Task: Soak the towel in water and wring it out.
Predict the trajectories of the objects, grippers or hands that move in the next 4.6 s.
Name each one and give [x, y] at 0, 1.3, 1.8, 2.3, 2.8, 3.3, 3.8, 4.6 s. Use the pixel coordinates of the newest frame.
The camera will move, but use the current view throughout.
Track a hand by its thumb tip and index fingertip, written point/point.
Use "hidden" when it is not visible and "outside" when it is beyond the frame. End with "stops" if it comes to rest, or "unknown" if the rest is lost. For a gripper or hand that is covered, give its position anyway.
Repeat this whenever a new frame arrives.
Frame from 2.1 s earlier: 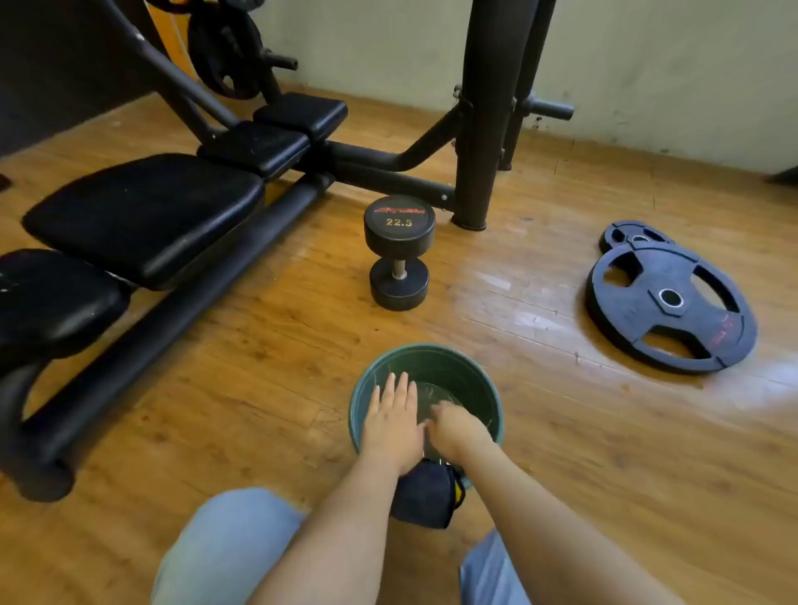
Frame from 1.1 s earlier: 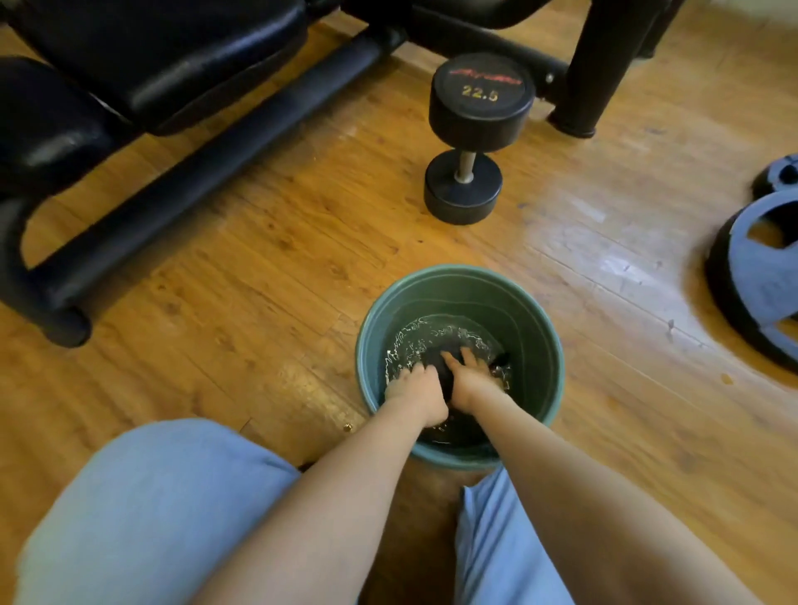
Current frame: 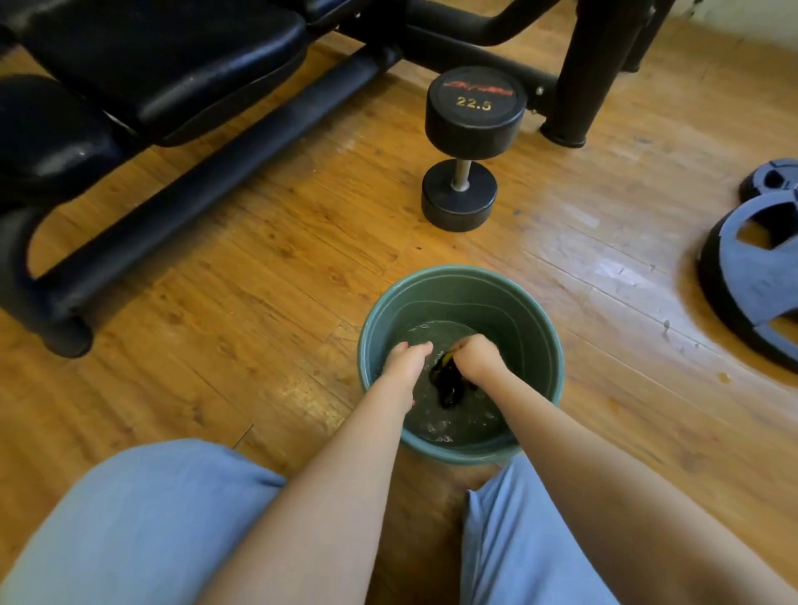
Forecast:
dark grey and yellow towel: [449, 378] [448, 372] [451, 363] [462, 387] [460, 382] [441, 403] [462, 355] [462, 358]
left hand: [430, 343]/[410, 344] [425, 348]/[418, 355] [436, 334]/[449, 358] [460, 320]/[447, 353] [454, 367]/[448, 330] [461, 401]/[463, 394] [464, 374]/[471, 369] [461, 331]/[465, 347]
right hand: [462, 351]/[456, 361] [446, 376]/[448, 369] [442, 325]/[438, 341] [450, 353]/[450, 365] [454, 332]/[445, 357] [440, 340]/[465, 371] [472, 333]/[472, 341] [465, 312]/[480, 361]

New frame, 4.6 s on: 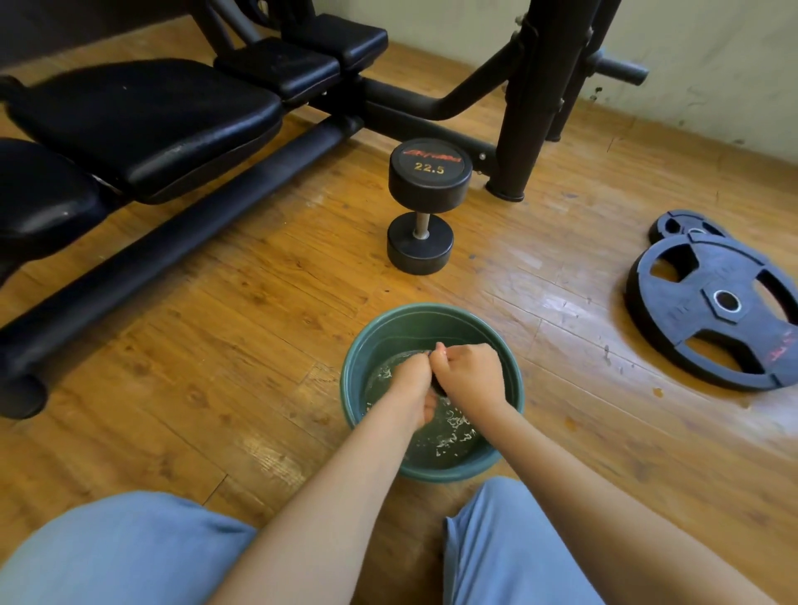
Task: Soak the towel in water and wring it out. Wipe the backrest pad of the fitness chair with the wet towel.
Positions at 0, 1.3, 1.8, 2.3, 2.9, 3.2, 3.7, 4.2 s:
dark grey and yellow towel: [436, 382] [428, 398] [455, 319] hidden outside outside outside outside
left hand: [433, 359]/[438, 372] [416, 354]/[408, 380] [443, 306]/[445, 298] unknown
right hand: [436, 342]/[452, 382] [432, 360]/[435, 378] [452, 301]/[461, 292] outside outside outside outside outside

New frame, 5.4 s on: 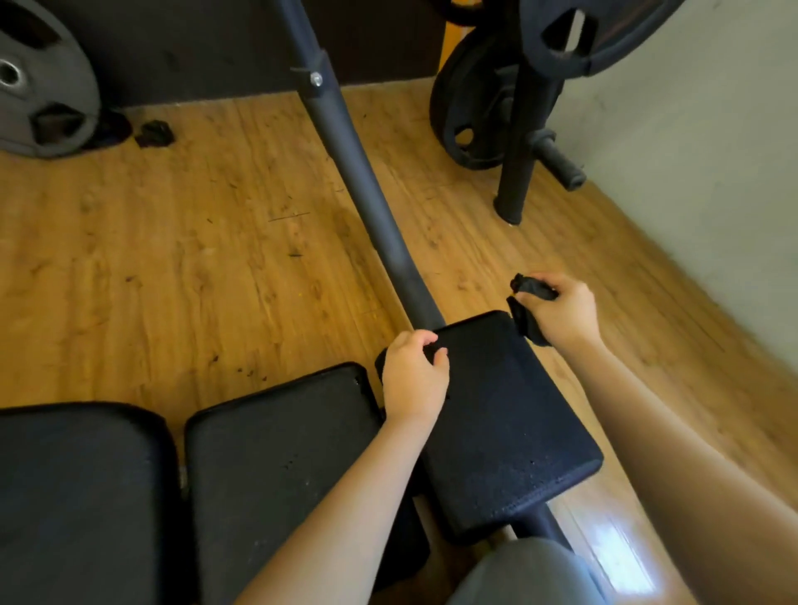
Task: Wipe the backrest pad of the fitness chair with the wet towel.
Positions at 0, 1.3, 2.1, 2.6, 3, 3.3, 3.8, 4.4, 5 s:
dark grey and yellow towel: [529, 308] [518, 320] [507, 322] [565, 381] [502, 329] [585, 460] [485, 311] [552, 424] [530, 446]
left hand: [440, 344]/[434, 332] [465, 478]/[436, 394] [454, 503]/[435, 408] [460, 502]/[423, 399] [461, 501]/[424, 397] [462, 499]/[422, 397] [465, 500]/[415, 396] stops
right hand: [520, 291]/[520, 276] [517, 318]/[511, 322] [514, 319]/[497, 315] [559, 383]/[540, 375] [508, 328]/[492, 323] [575, 457]/[556, 460] [487, 309]/[476, 305] [552, 429]/[528, 422] [528, 447]/[510, 447]

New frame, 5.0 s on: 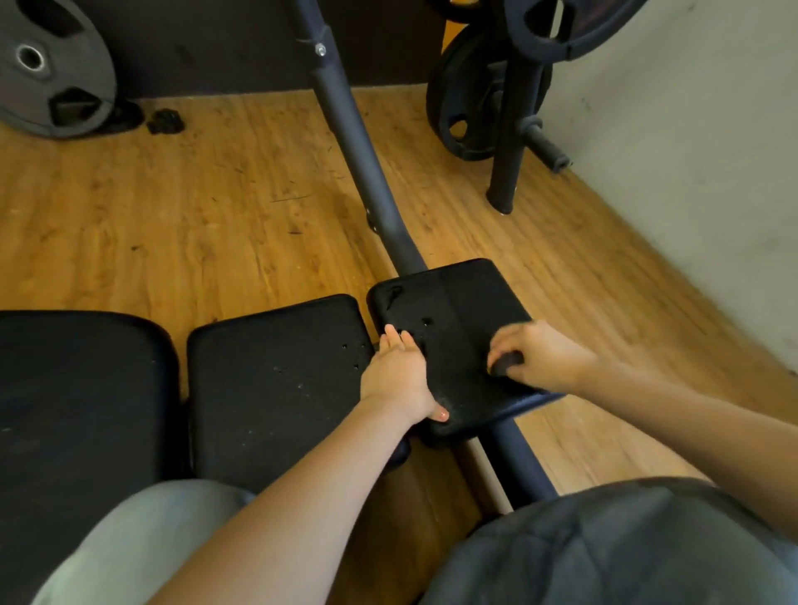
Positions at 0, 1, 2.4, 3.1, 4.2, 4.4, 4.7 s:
dark grey and yellow towel: [507, 365] [519, 384] [434, 278] [485, 384] [440, 317] [389, 288] [437, 365]
left hand: [445, 409]/[402, 320] [448, 407]/[403, 319] [442, 405]/[387, 320] [439, 404]/[390, 320] [429, 397]/[390, 322] stops
right hand: [505, 367]/[489, 368] [507, 382]/[491, 377] [435, 273]/[423, 270] [478, 378]/[462, 375] [439, 312]/[424, 309] [391, 282]/[377, 283] [431, 363]/[421, 365]

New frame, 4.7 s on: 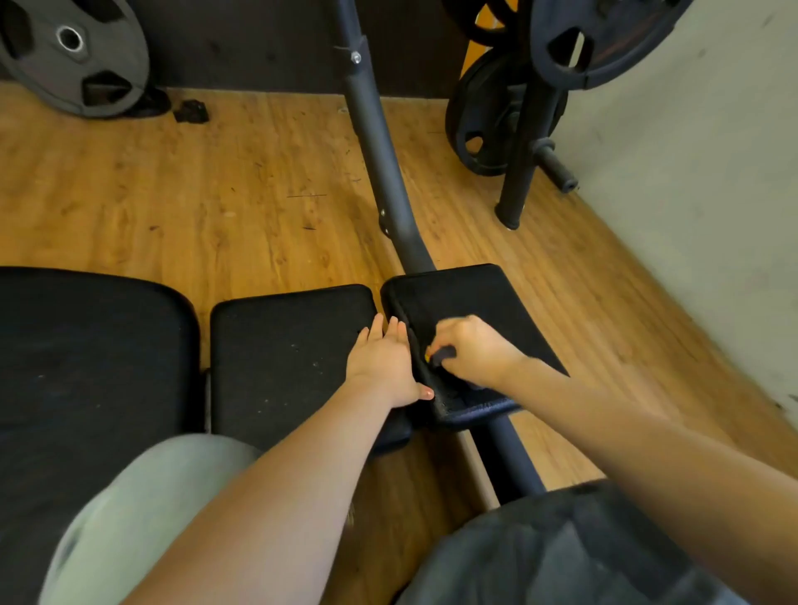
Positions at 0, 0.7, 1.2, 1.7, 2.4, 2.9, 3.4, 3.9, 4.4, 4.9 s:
dark grey and yellow towel: [444, 357] [399, 284] [469, 409] [413, 302] [469, 403] [429, 382] [497, 347] [466, 290] [485, 282] [405, 289]
left hand: [433, 387]/[399, 311] [433, 387]/[401, 313] [432, 388]/[400, 315] [435, 385]/[402, 315] [415, 382]/[392, 310] [402, 368]/[383, 303] [439, 381]/[408, 303] [441, 373]/[406, 295] stops
right hand: [438, 355]/[428, 356] [403, 274]/[394, 274] [467, 405]/[449, 403] [407, 293]/[400, 296] [463, 399]/[442, 391] [422, 375]/[407, 370] [483, 312]/[477, 316] [454, 264]/[456, 262] [487, 280]/[482, 281] [416, 288]/[403, 281]

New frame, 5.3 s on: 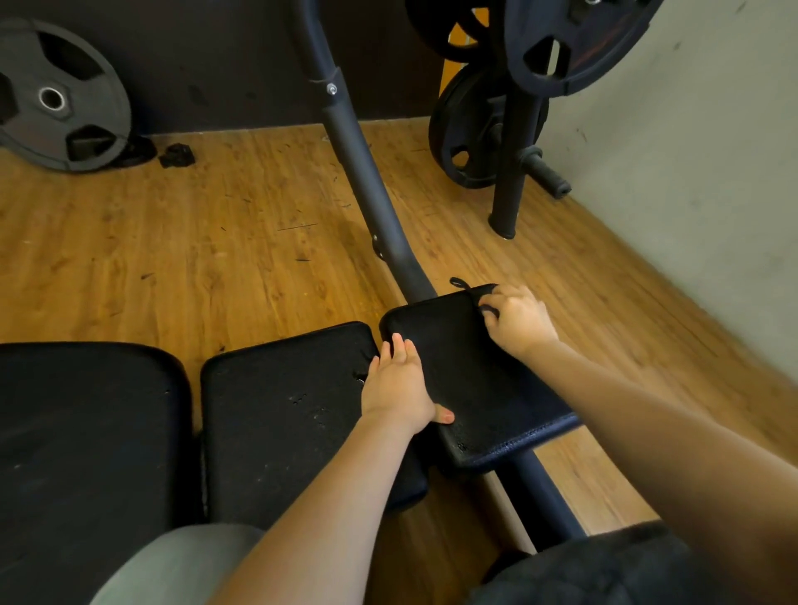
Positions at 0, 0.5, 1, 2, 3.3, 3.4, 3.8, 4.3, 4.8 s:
dark grey and yellow towel: [485, 303] [408, 311] [429, 296] [488, 300] [417, 341] [473, 327] [472, 328] [546, 334] [429, 376]
left hand: [451, 409]/[405, 329] [453, 408]/[406, 327] [453, 407]/[405, 328] [452, 408]/[405, 328] [451, 403]/[397, 346] stops
right hand: [487, 306]/[478, 301] [410, 308]/[399, 301] [427, 287]/[417, 280] [493, 301]/[482, 294] [422, 336]/[407, 329] [478, 326]/[465, 319] [462, 323]/[458, 307] [555, 337]/[547, 337] [428, 375]/[418, 371]

